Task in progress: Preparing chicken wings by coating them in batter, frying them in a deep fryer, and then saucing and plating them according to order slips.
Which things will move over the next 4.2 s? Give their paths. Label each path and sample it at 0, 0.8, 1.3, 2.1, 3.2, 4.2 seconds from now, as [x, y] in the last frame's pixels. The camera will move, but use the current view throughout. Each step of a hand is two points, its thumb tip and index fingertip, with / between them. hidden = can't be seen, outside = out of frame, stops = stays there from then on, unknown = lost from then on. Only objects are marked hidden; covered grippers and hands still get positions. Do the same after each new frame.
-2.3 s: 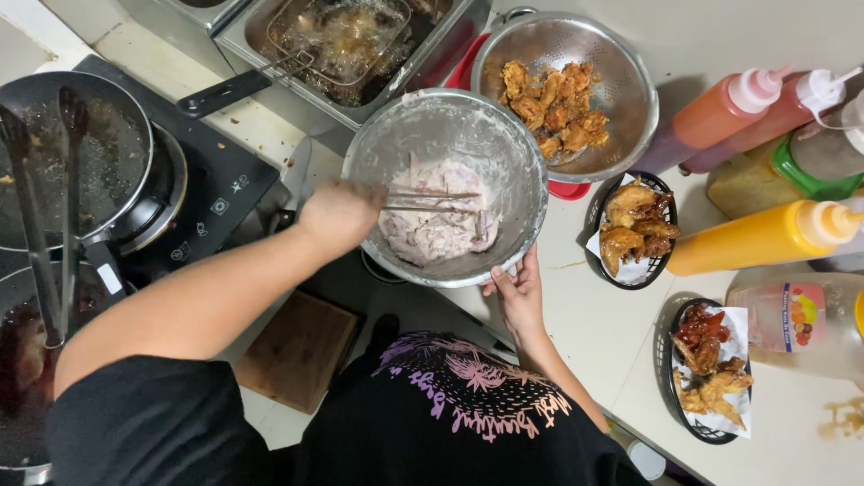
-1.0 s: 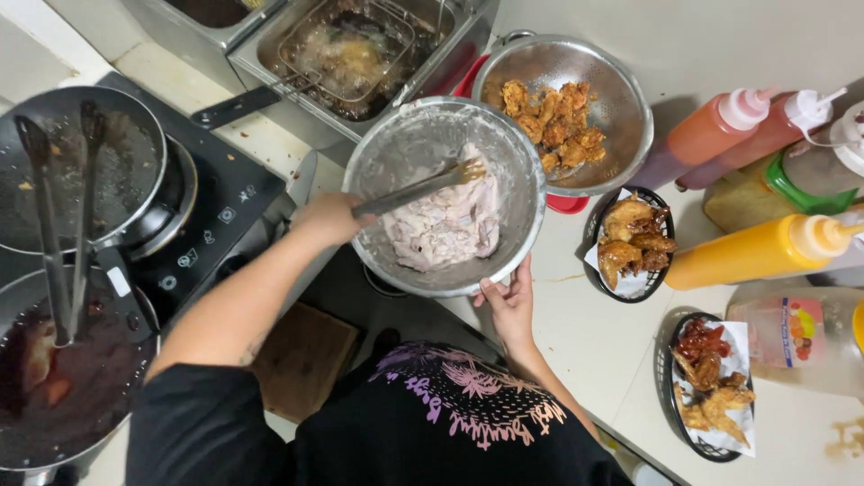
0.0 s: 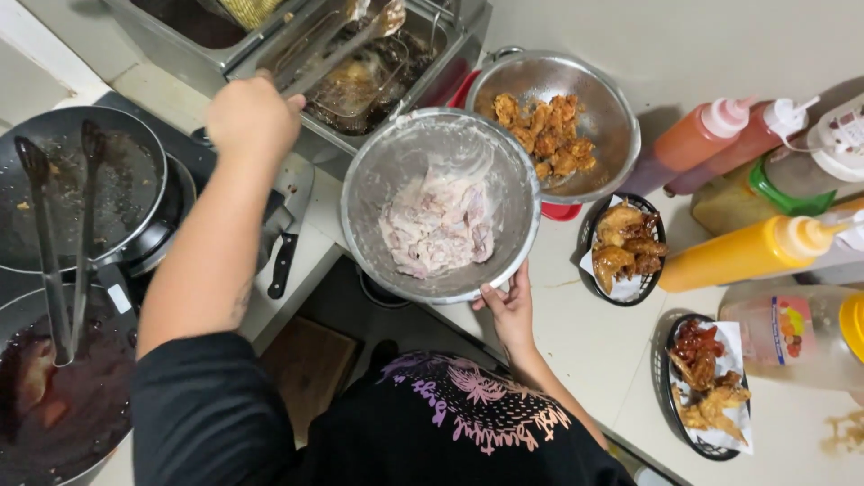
metal tongs with batter-coated tips: [324, 50] [408, 203] [422, 226] [421, 224] [337, 181] [379, 229]
left hand: [305, 97]/[265, 95] [364, 230]/[354, 223] [374, 260]/[366, 237] [380, 249]/[371, 234] [261, 176]/[259, 172] [330, 239]/[328, 235]

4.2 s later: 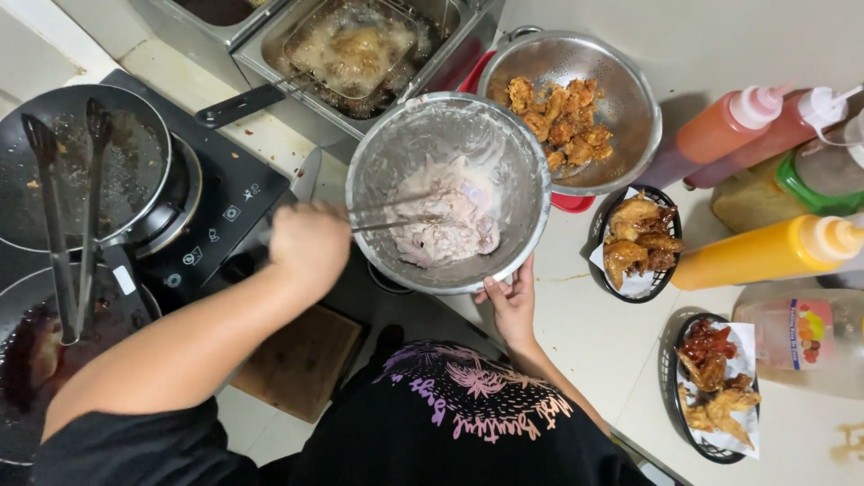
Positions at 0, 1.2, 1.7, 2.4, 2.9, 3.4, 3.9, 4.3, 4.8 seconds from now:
metal tongs with batter-coated tips: [382, 216] [387, 245] [364, 197] [289, 102] [389, 245] [402, 242] [341, 165] [311, 63] [295, 63]
battered raw chicken wing: hidden [456, 200] [422, 113] hidden hidden hidden hidden hidden hidden
battered raw chicken wing: hidden hidden hidden hidden hidden [473, 216] [391, 74] [342, 19] hidden
left hand: [333, 225]/[331, 221] [362, 263]/[352, 278] [333, 245]/[330, 258] [271, 170]/[230, 143] [348, 273]/[339, 252] [362, 275]/[360, 258] [313, 233]/[301, 220] [301, 96]/[279, 108] [274, 128]/[251, 85]
right hand: [490, 278]/[534, 246] [476, 288]/[523, 257] [480, 285]/[531, 255] [484, 286]/[533, 256] [480, 293]/[524, 264] [487, 292]/[529, 260] [485, 289]/[534, 259] [488, 290]/[535, 260] [486, 290]/[532, 253]

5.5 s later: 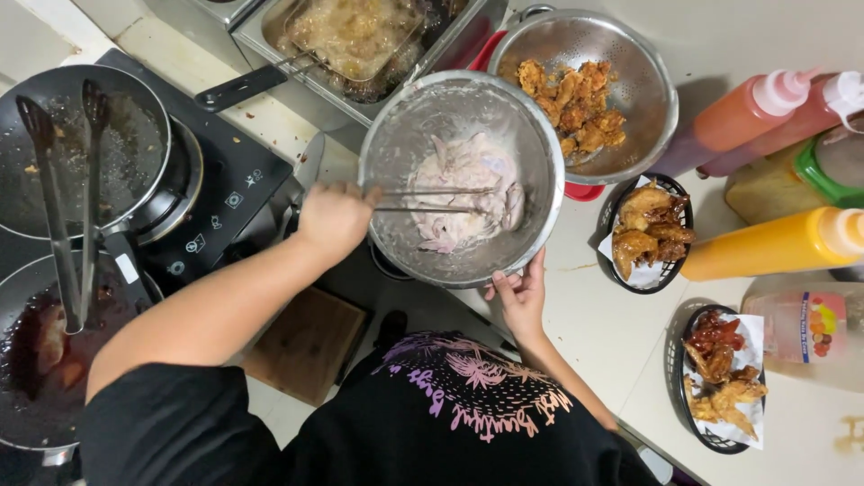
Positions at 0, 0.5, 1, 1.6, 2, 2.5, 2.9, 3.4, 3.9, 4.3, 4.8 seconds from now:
metal tongs with batter-coated tips: [416, 200] [394, 206] [304, 73] [444, 232] [445, 246] [334, 64] [320, 12] [397, 178] [397, 188] [437, 198] [334, 117]
battered raw chicken wing: hidden [480, 131] [365, 53] hidden hidden hidden hidden hidden hidden hidden hidden
battered raw chicken wing: [513, 207] [513, 207] [513, 207] [508, 211] [532, 196] outside hidden hidden hidden hidden hidden
battered raw chicken wing: hidden hidden hidden hidden hidden hidden hidden hidden [468, 171] [508, 149] [370, 10]
left hand: [364, 204]/[375, 197] [352, 251]/[354, 256] [283, 136]/[248, 113] [394, 276]/[384, 252] [400, 281]/[405, 294] [318, 123]/[313, 141] [289, 76]/[252, 44] [350, 199]/[354, 175] [365, 220]/[342, 203] [402, 233]/[394, 234] [328, 161]/[331, 182]

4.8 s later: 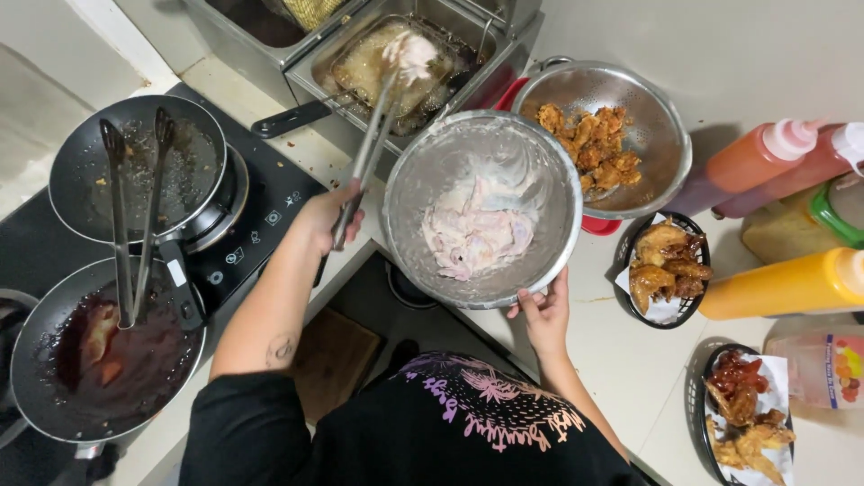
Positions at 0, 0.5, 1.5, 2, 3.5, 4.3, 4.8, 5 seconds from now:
metal tongs with batter-coated tips: [371, 146] [346, 133] [455, 225] [364, 104] [389, 212] [368, 154] [416, 230] [408, 220]
battered raw chicken wing: hidden hidden [526, 191] [413, 46] hidden hidden hidden hidden
battered raw chicken wing: hidden hidden hidden hidden hidden hidden [486, 213] [488, 170]
left hand: [362, 185]/[364, 204] [326, 168]/[339, 193] [426, 254]/[420, 249] [352, 156]/[338, 152] [343, 259]/[336, 244] [325, 188]/[307, 172] [376, 248]/[362, 239] [358, 259]/[352, 245]

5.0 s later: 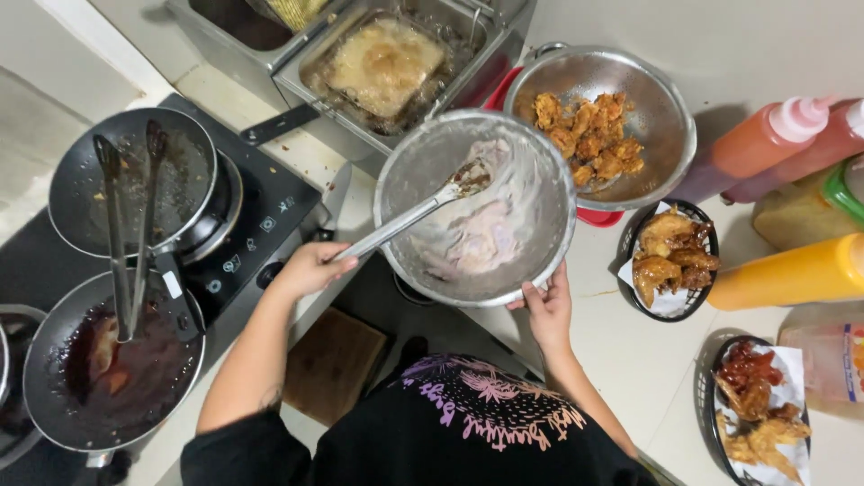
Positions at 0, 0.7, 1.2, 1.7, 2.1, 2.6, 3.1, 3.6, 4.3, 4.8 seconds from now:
metal tongs with batter-coated tips: [404, 220] [320, 117] [421, 238] [368, 161] [323, 89] [326, 95] [414, 248] [429, 242] [325, 61] [431, 260]
battered raw chicken wing: hidden hidden [497, 219] [431, 89] [358, 57] hidden hidden hidden hidden hidden
battered raw chicken wing: hidden hidden hidden hidden hidden hidden [473, 248] [503, 184] hidden hidden
left hand: [354, 261]/[349, 247] [295, 174]/[266, 158] [389, 261]/[374, 248] [334, 211]/[324, 202] [286, 116]/[278, 108] [292, 128]/[258, 135] [375, 269]/[361, 264] [386, 283]/[388, 290] [305, 107]/[272, 123] [398, 276]/[380, 265]

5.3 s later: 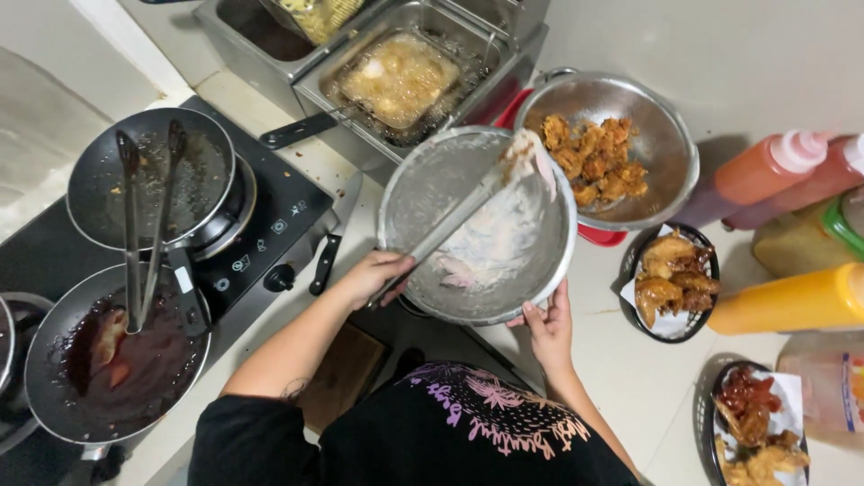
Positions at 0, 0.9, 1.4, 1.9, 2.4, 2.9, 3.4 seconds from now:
metal tongs with batter-coated tips: [447, 225] [335, 166] [451, 271] [367, 152] [365, 113] [391, 129] [391, 129]
battered raw chicken wing: [460, 274] [460, 274] [519, 259] [423, 86] hidden hidden hidden
left hand: [410, 257]/[406, 275] [343, 184]/[338, 159] [410, 292]/[406, 280] [343, 203]/[328, 194] [347, 160]/[327, 139] [344, 136]/[388, 148] [497, 374]/[516, 342]
right hand: [530, 303]/[568, 270] [533, 301]/[569, 264] [535, 301]/[574, 269] [536, 302]/[565, 275] [516, 309]/[559, 278] [511, 322]/[540, 296] [559, 405]/[578, 385]

